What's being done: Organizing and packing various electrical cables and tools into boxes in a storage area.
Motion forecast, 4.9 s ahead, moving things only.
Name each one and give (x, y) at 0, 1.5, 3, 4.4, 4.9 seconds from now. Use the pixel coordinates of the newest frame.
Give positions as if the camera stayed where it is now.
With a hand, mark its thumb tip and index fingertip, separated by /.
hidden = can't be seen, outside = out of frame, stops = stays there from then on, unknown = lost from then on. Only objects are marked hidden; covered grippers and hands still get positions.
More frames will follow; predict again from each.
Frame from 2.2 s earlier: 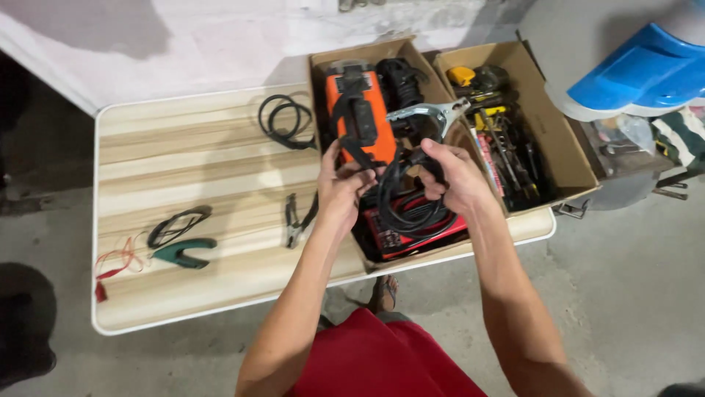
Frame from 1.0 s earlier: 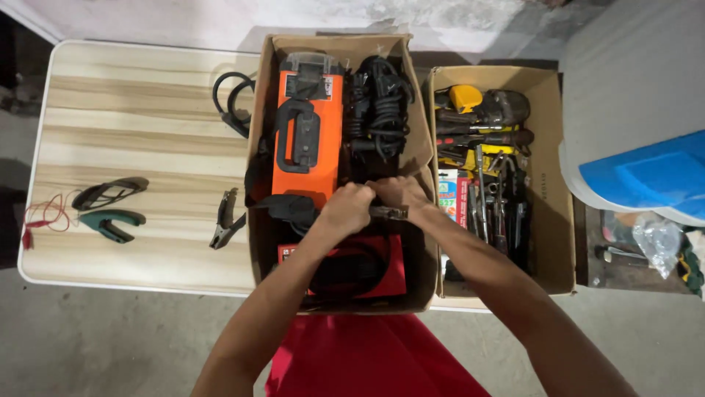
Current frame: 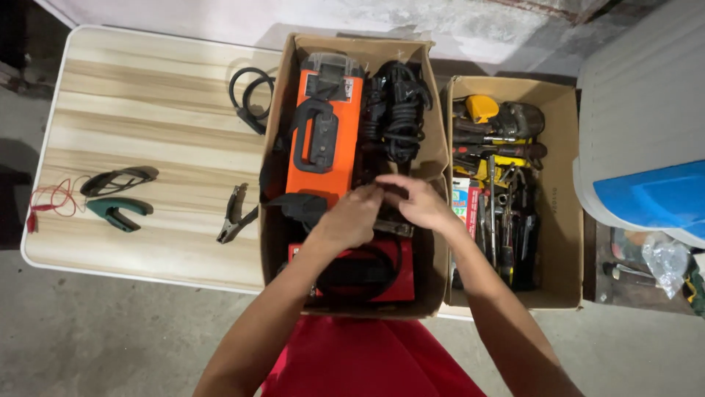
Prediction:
black cable with black-handled clamp: (253, 124) (272, 139) (227, 298) outside outside
left hand: (365, 218)/(379, 193) (218, 181)/(225, 178) (212, 325)/(215, 306) outside outside
right hand: (385, 197)/(379, 178) (274, 187)/(279, 187) (237, 359)/(231, 379) outside outside

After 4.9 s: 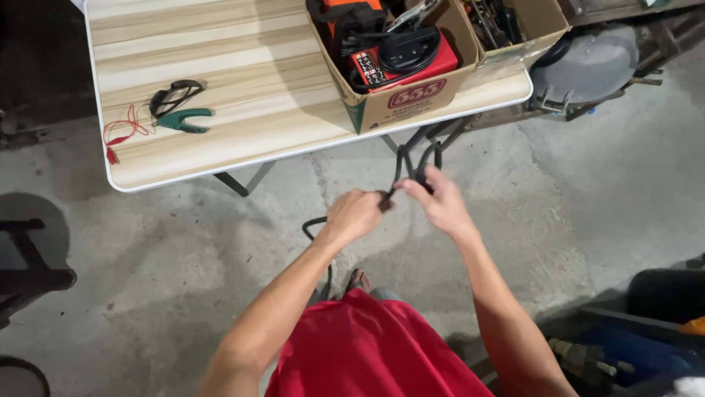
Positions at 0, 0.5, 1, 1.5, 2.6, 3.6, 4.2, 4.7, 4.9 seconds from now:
black cable with black-handled clamp: (405, 182) (405, 211) (415, 177) (425, 155) (378, 192) (365, 196) (372, 176) (412, 173) (435, 165)
left hand: (387, 201)/(388, 199) (402, 215)/(392, 167) (365, 187)/(365, 191) (364, 218)/(358, 221) (343, 190)/(337, 185) (339, 168)/(360, 188) (364, 198)/(353, 192) (385, 185)/(372, 189) (415, 183)/(410, 151)
right hand: (407, 183)/(409, 187) (395, 189)/(397, 212) (460, 147)/(448, 171) (465, 129)/(451, 146) (383, 185)/(385, 188) (370, 175)/(379, 186) (375, 163)/(389, 174) (430, 147)/(425, 147) (446, 146)/(441, 141)

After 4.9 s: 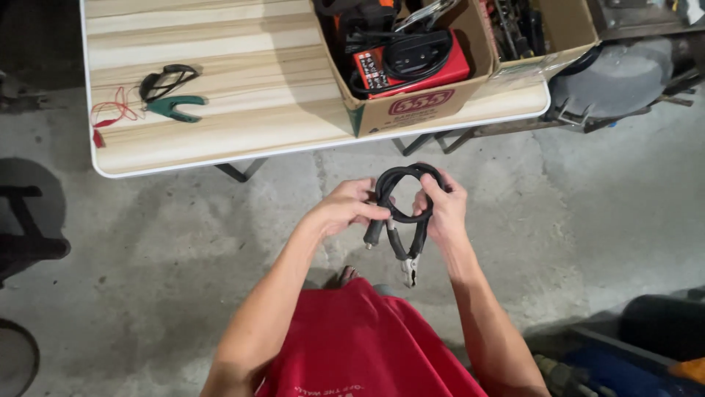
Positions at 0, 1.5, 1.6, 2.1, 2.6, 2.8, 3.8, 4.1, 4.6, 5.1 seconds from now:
black cable with black-handled clamp: (405, 201) outside outside (419, 19) (416, 36) (412, 44) (427, 42) stops
left hand: (385, 214)/(385, 177) outside outside (407, 12)/(404, 18) (413, 40)/(408, 44) (410, 42)/(407, 47) (224, 58)/(227, 67) (147, 123)/(157, 128) (111, 138)/(122, 141) (95, 121)/(98, 126)
right hand: (424, 176)/(421, 168) outside outside (442, 11)/(438, 16) (419, 40)/(409, 40) (406, 50)/(400, 50) (280, 11)/(279, 13) (201, 64)/(200, 66) (149, 88)/(152, 87) (137, 82)/(129, 77)

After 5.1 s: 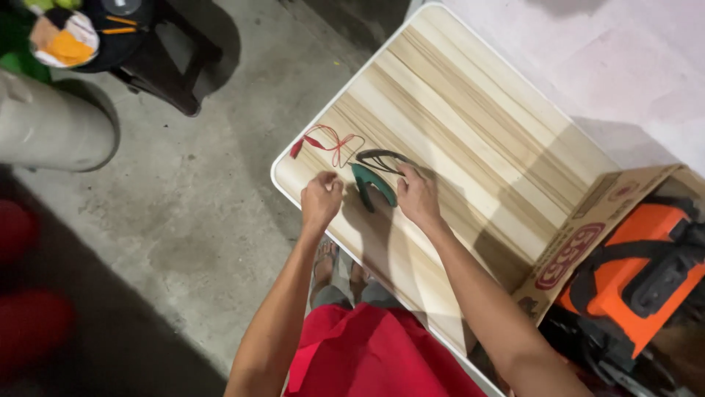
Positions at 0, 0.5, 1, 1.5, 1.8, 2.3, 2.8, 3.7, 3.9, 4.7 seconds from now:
dark safety glasses: (384, 161) (393, 171) (428, 179) (571, 308) outside outside outside outside outside outside
thin red wire with alligator clips: (326, 143) (335, 148) (375, 145) (549, 268) outside outside outside outside outside outside
left hand: (339, 181)/(337, 178) (350, 171)/(346, 167) (375, 166)/(373, 161) (549, 308)/(549, 300) outside outside outside outside outside outside
right hand: (399, 178)/(398, 166) (400, 191)/(401, 180) (428, 205)/(436, 199) (560, 346)/(574, 344) outside outside outside outside outside outside

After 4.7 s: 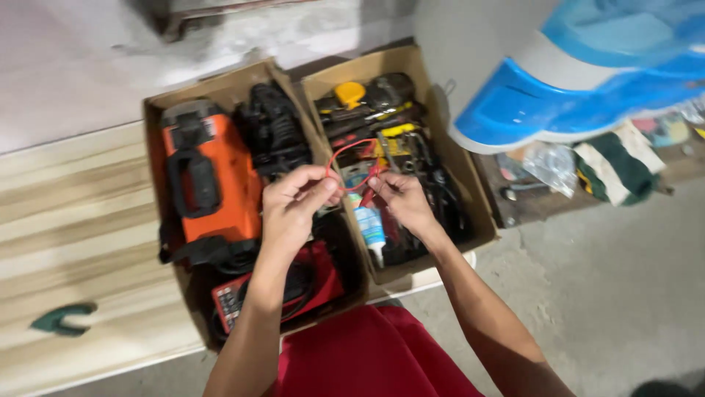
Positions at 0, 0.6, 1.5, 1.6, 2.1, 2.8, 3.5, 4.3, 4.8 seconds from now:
thin red wire with alligator clips: (355, 165) (283, 190) (280, 195) (290, 191) (282, 190) stops
left hand: (332, 184)/(335, 180) (240, 193)/(247, 194) (258, 188)/(263, 178) (267, 190)/(272, 175) (262, 208)/(261, 186) (168, 240)/(161, 229) (159, 254)/(159, 244) (17, 365)/(24, 362) (66, 318)/(70, 324)
right hand: (372, 183)/(366, 187) (283, 196)/(278, 198) (302, 185)/(297, 177) (303, 181)/(302, 173) (300, 194)/(296, 173) (313, 180)/(333, 182) (308, 210)/(314, 206) (7, 327)/(16, 317) (44, 322)/(57, 312)

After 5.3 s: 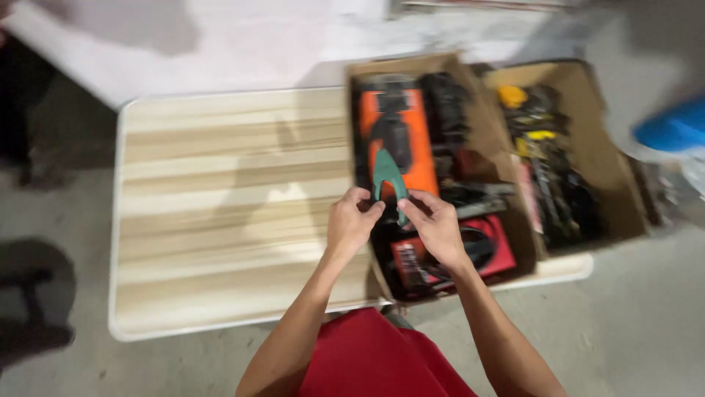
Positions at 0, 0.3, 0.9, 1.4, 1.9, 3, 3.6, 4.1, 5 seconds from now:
green spring clamp: (388, 182) (500, 207) (539, 251) (535, 260) hidden hidden hidden hidden hidden
left hand: (381, 202)/(368, 195) (498, 221)/(485, 205) (547, 236)/(538, 234) (546, 241)/(535, 240) (454, 235)/(433, 209) (464, 245)/(423, 218) (459, 250)/(429, 224) stops
right hand: (403, 202)/(404, 194) (519, 217)/(517, 203) (560, 250)/(543, 259) (541, 260)/(538, 264) (504, 242)/(522, 218) (515, 254)/(526, 229) (517, 254)/(538, 224) (513, 256)/(530, 225) (513, 255)/(529, 224)

